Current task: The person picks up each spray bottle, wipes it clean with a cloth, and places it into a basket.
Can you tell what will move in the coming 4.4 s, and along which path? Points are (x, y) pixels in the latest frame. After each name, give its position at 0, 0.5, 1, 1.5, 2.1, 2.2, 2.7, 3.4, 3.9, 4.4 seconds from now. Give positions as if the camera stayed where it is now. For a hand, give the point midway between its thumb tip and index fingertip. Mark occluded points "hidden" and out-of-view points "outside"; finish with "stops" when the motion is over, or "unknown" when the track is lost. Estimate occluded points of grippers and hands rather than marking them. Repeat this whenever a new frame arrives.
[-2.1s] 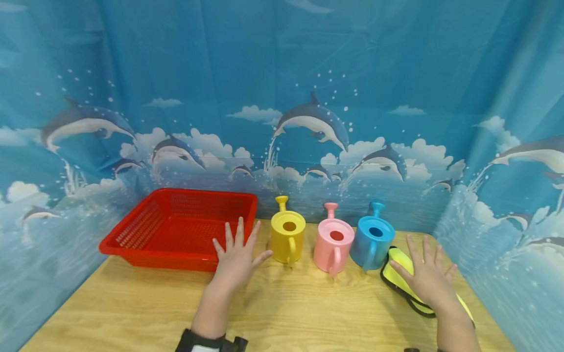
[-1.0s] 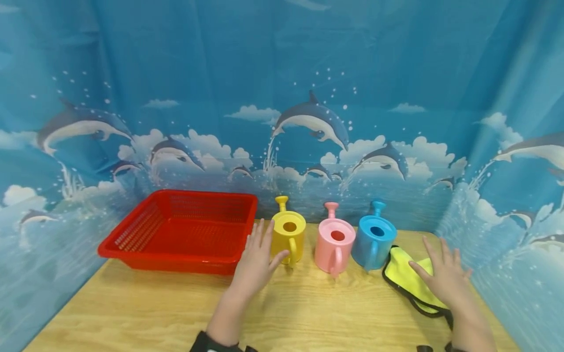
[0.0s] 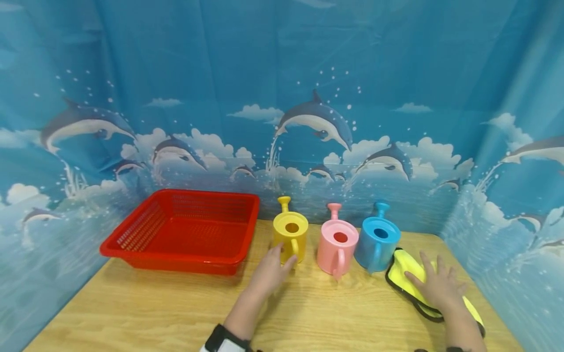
yellow watering can: (291, 237) (291, 237) (291, 238) (290, 240) (289, 240) (289, 241) (288, 242) (300, 250) (312, 256) (306, 257)
yellow cloth with black trim: (420, 284) (420, 284) (423, 286) (424, 285) (426, 283) (428, 279) (437, 261) (390, 245) (367, 248) (334, 262)
left hand: (288, 251) (296, 256) (295, 260) (292, 259) (288, 248) (286, 245) (282, 238) (292, 239) (306, 249) (304, 248)
right hand: (413, 260) (413, 267) (417, 278) unknown

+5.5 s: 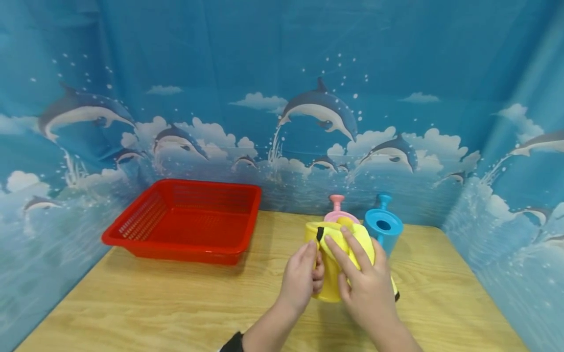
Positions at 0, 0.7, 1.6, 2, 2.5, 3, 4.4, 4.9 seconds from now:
yellow watering can: (326, 264) (326, 264) (304, 233) (303, 229) (316, 235) (323, 255) (337, 267) (322, 254)
yellow cloth with black trim: (351, 249) (350, 250) (331, 260) (331, 260) (343, 251) (347, 238) (362, 240) (349, 247)
left hand: (315, 250) (311, 246) (280, 234) (273, 234) (295, 246) (298, 247) (308, 254) (292, 245)
right hand: (335, 253) (328, 257) (311, 270) (311, 272) (323, 260) (330, 248) (349, 251) (333, 261)

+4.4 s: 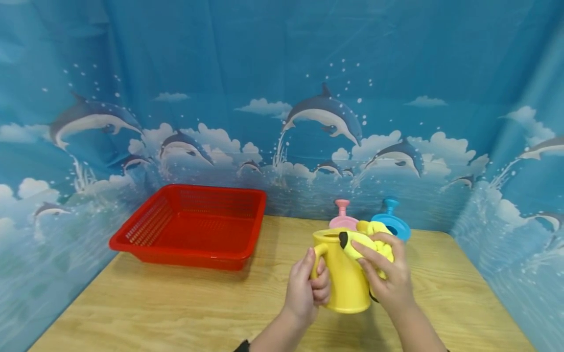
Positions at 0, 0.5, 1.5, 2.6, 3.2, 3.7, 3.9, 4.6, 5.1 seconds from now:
yellow watering can: (343, 273) (327, 260) (339, 268) (308, 240) (322, 249) (344, 269) (339, 264) (308, 239) (322, 246)
yellow cloth with black trim: (368, 245) (355, 253) (368, 245) (346, 258) (359, 256) (378, 242) (375, 241) (349, 255) (362, 254)
left hand: (313, 260) (297, 250) (305, 255) (270, 236) (284, 243) (306, 255) (301, 252) (270, 239) (279, 242)
right hand: (355, 256) (338, 267) (353, 259) (331, 268) (344, 259) (367, 240) (363, 240) (340, 254) (350, 247)

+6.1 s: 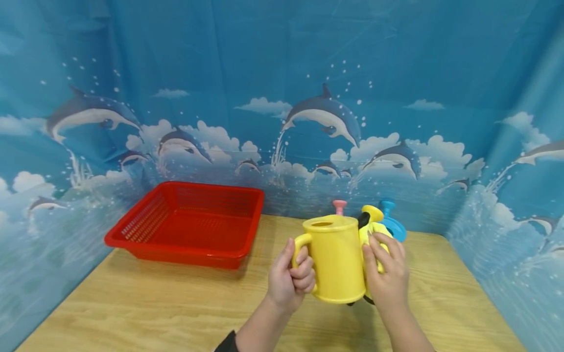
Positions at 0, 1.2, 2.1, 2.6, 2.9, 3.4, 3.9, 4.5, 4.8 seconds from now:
yellow watering can: (336, 259) (326, 249) (327, 248) (316, 240) (331, 251) (340, 259) (323, 246) (312, 239) (305, 236)
yellow cloth with black trim: (375, 246) (365, 255) (365, 255) (357, 271) (369, 249) (381, 243) (360, 258) (351, 274) (351, 274)
left hand: (292, 251) (278, 248) (280, 247) (267, 240) (280, 247) (286, 250) (272, 243) (262, 236) (257, 235)
right hand: (364, 241) (355, 242) (356, 240) (351, 246) (365, 237) (382, 232) (357, 241) (347, 250) (345, 256)

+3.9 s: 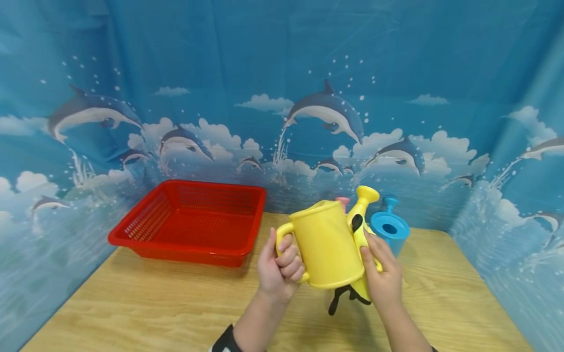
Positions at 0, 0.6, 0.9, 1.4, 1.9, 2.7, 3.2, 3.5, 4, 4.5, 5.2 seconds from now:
yellow watering can: (326, 244) (315, 238) (308, 234) (303, 233) (311, 237) (311, 238) (309, 239) (308, 237) (307, 243) (317, 252) (305, 252)
yellow cloth with black trim: (363, 256) (354, 272) (355, 272) (384, 258) (385, 257) (391, 255) (390, 256) (391, 256) (390, 256) (390, 261) (357, 250)
left hand: (275, 242) (264, 235) (260, 233) (263, 234) (287, 245) (309, 266) (312, 273) (310, 271) (306, 274) (321, 287) (323, 284)
right hand: (360, 239) (350, 248) (348, 254) (380, 239) (386, 235) (391, 234) (389, 233) (390, 232) (387, 233) (380, 239) (329, 258)

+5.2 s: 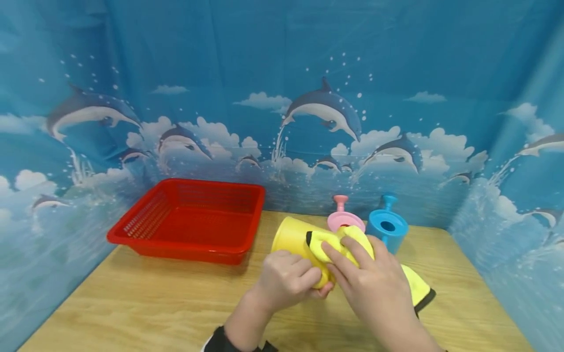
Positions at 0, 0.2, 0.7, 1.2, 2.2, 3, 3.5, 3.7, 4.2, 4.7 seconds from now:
yellow watering can: (302, 249) (299, 246) (296, 250) (290, 249) (286, 240) (288, 249) (295, 252) (293, 250) (293, 250) (301, 263)
yellow cloth with black trim: (353, 247) (346, 245) (318, 233) (301, 224) (331, 239) (288, 221) (292, 223) (298, 227) (312, 233) (287, 231)
left hand: (320, 281) (317, 277) (316, 275) (319, 276) (301, 267) (302, 274) (300, 276) (297, 274) (299, 275) (307, 285)
right hand: (325, 255) (316, 252) (300, 244) (281, 237) (308, 256) (270, 235) (277, 234) (292, 235) (304, 240) (275, 239)

